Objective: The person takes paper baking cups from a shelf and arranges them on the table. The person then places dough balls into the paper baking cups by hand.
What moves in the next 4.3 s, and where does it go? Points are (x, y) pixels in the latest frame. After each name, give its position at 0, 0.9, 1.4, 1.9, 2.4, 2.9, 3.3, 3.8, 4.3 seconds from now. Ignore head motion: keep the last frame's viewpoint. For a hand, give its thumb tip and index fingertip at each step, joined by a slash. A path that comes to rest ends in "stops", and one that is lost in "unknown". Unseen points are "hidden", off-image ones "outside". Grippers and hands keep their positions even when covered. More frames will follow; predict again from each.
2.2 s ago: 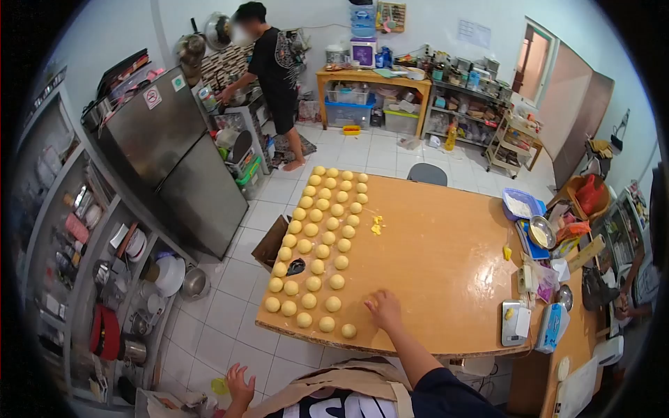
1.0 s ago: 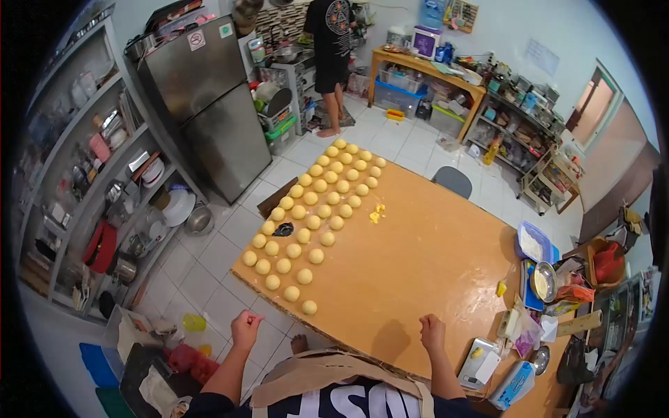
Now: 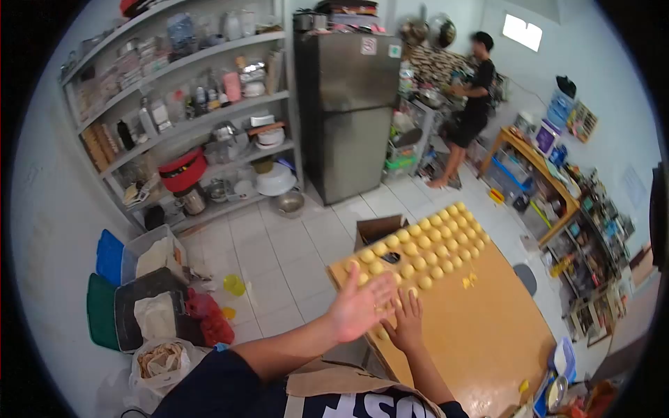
tall stack of pink baking cups: (232, 86) (232, 86) (232, 86) (231, 85) (232, 82) (248, 95) (248, 104) (243, 102) (242, 104)
left hand: (349, 263)/(392, 273) (203, 172)/(207, 175) (194, 153)/(196, 158) (190, 140)/(187, 136) (195, 137)/(194, 132) (225, 87)/(226, 84) (229, 91)/(233, 89) (225, 90)/(224, 80) (220, 90)/(220, 81)
right hand: (380, 323)/(392, 299) (217, 171)/(213, 178) (227, 135)/(228, 133) (224, 79)/(228, 68) (227, 79)/(232, 67) (252, 94)/(259, 94) (253, 100)/(255, 101) (245, 97)/(245, 97) (242, 99)/(242, 100)

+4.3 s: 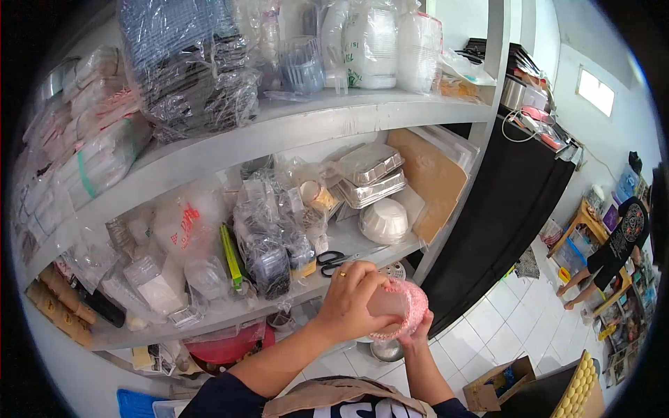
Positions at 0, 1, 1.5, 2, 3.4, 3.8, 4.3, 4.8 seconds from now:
tall stack of pink baking cups: (411, 307) (412, 331) (375, 302) (356, 208) (350, 222) (347, 207) (349, 216) (349, 216)
short stack of pink baking cups: (389, 310) (366, 358) (385, 362) (371, 257) (363, 281) (364, 276) (372, 297) (387, 321)
left hand: (393, 319)/(387, 283) (391, 339)/(390, 329) (377, 341)/(378, 337) (364, 236)/(357, 233) (361, 265)/(358, 263) (359, 258)/(355, 257) (364, 282)/(360, 266) (355, 307)/(351, 267)
right hand: (427, 311)/(403, 290) (439, 350)/(417, 327) (390, 331)/(368, 323) (406, 301)/(397, 299) (352, 190)/(354, 181) (356, 151)/(359, 143) (385, 274)/(378, 269) (396, 324)/(395, 296)

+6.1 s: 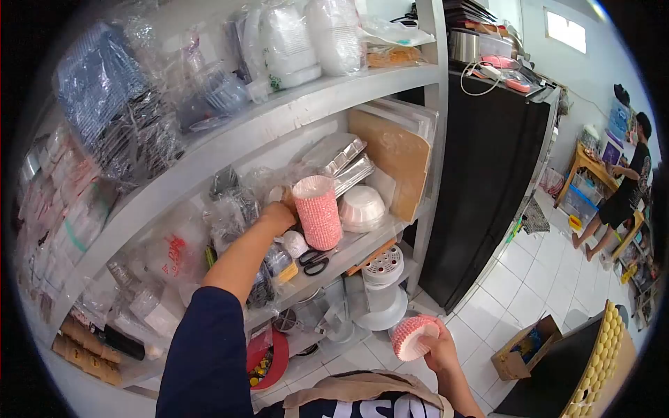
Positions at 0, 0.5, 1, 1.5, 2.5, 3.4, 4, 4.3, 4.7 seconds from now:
short stack of pink baking cups: (415, 338) (429, 340) (418, 341) (421, 343) (405, 342) outside hidden hidden hidden
stack of oval paper baking cups: hidden hidden hidden hidden (258, 162) (554, 364) hidden hidden hidden
clear plastic bag: hidden hidden hidden hidden (270, 175) (543, 382) hidden hidden hidden
left hand: (280, 225)/(283, 223) (276, 220)/(278, 216) (294, 216)/(303, 205) (283, 207)/(286, 203) (256, 184)/(260, 175) (519, 376)/(537, 370) unknown
right hand: (420, 340)/(420, 317) (432, 341)/(436, 319) (420, 342)/(424, 321) (423, 346)/(427, 324) (407, 344)/(409, 323) outside/(550, 400) unknown

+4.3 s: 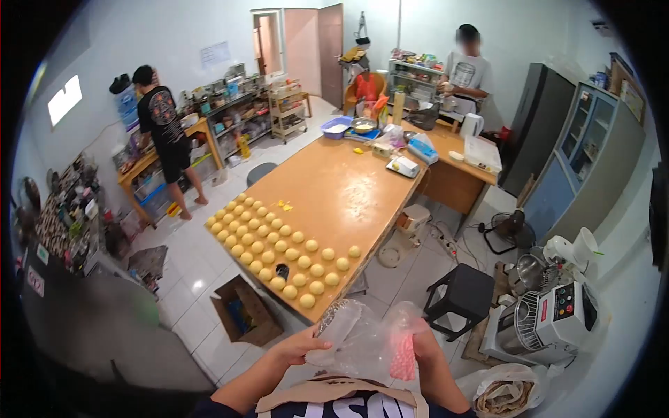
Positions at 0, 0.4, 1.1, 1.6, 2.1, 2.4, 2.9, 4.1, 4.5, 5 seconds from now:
short stack of pink baking cups: (402, 355) (474, 291) (428, 248) (378, 196) stops
stack of oval paper baking cups: (330, 329) (362, 253) (370, 221) (356, 195) (360, 176) (366, 172) (365, 172) (379, 174) (389, 165) (395, 165)
clear plastic bag: (366, 340) (391, 240) (383, 204) (366, 175) (382, 151) (381, 155) (382, 153) (394, 166) (398, 159) (399, 156)
left hand: (331, 344)/(340, 324) (360, 252)/(367, 254) (366, 215)/(372, 219) (351, 192)/(349, 193) (361, 173)/(352, 176) (362, 171)/(359, 173) (358, 174)/(360, 172) (367, 170)/(371, 172) (378, 163)/(382, 166) (391, 168)/(386, 166)
right hand: (397, 331)/(393, 326) (481, 286)/(475, 279) (438, 243)/(438, 243) (398, 182)/(399, 181) (406, 134)/(402, 139) (391, 146)/(378, 140) (383, 138)/(385, 134) (407, 165)/(396, 166) (392, 156)/(387, 154) (396, 152)/(388, 151)

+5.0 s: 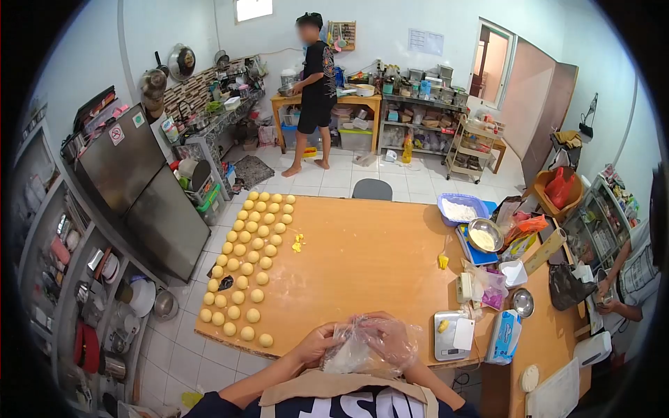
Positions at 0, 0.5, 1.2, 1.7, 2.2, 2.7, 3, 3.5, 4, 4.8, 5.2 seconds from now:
stack of oval paper baking cups: (345, 347) (349, 351) (394, 332) (360, 339) (335, 350) (336, 336) (279, 300) (287, 320) (290, 322) (330, 317) (335, 312)
clear plastic bag: (374, 345) (372, 351) (424, 334) (383, 348) (366, 351) (378, 344) (421, 340) (394, 335) (477, 286) (500, 326) (487, 314)
left hand: (344, 341)/(351, 333) (340, 367)/(358, 321) (332, 347)/(340, 318) (347, 342)/(355, 334) (337, 335)/(350, 329) (321, 316)/(327, 311) (277, 298)/(269, 286) (290, 318)/(274, 303) (287, 318)/(284, 307) (330, 310)/(326, 304) (352, 300)/(337, 288)
right hand: (365, 339)/(358, 325) (366, 342)/(359, 333) (430, 310)/(427, 302) (385, 332)/(385, 330) (369, 343)/(366, 341) (398, 329)/(400, 333) (444, 321)/(447, 316) (413, 328)/(409, 314) (501, 292)/(509, 282) (528, 316)/(531, 314) (509, 308)/(512, 309)

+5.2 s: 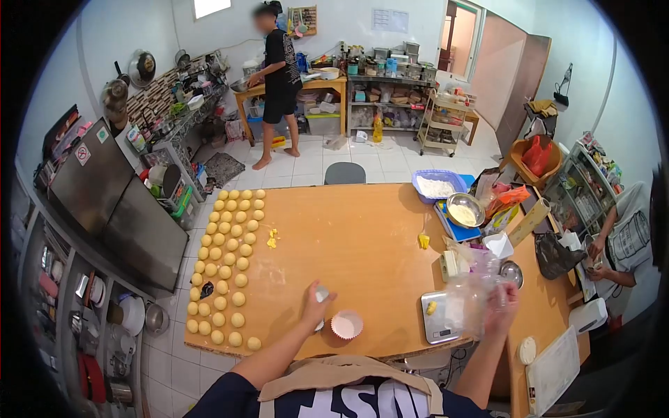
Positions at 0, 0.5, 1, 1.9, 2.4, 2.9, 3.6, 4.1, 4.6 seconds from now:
clear plastic bag: (476, 296) (315, 308) (279, 342) (166, 412) (174, 405) (205, 398) hidden hidden hidden
left hand: (334, 293)/(317, 281) (298, 293)/(309, 291) (267, 328)/(281, 313) (147, 399)/(162, 410) (155, 393)/(167, 400) (202, 396)/(198, 395) (181, 333)/(187, 341) (182, 336)/(186, 339) (205, 370)/(205, 372)
right hand: (498, 288)/(502, 288) (343, 322)/(342, 308) (274, 344)/(262, 318) (190, 393)/(181, 375) (195, 382)/(188, 373) (204, 353)/(202, 344) (221, 356)/(229, 345) (321, 361)/(333, 341) (319, 308)/(337, 285)

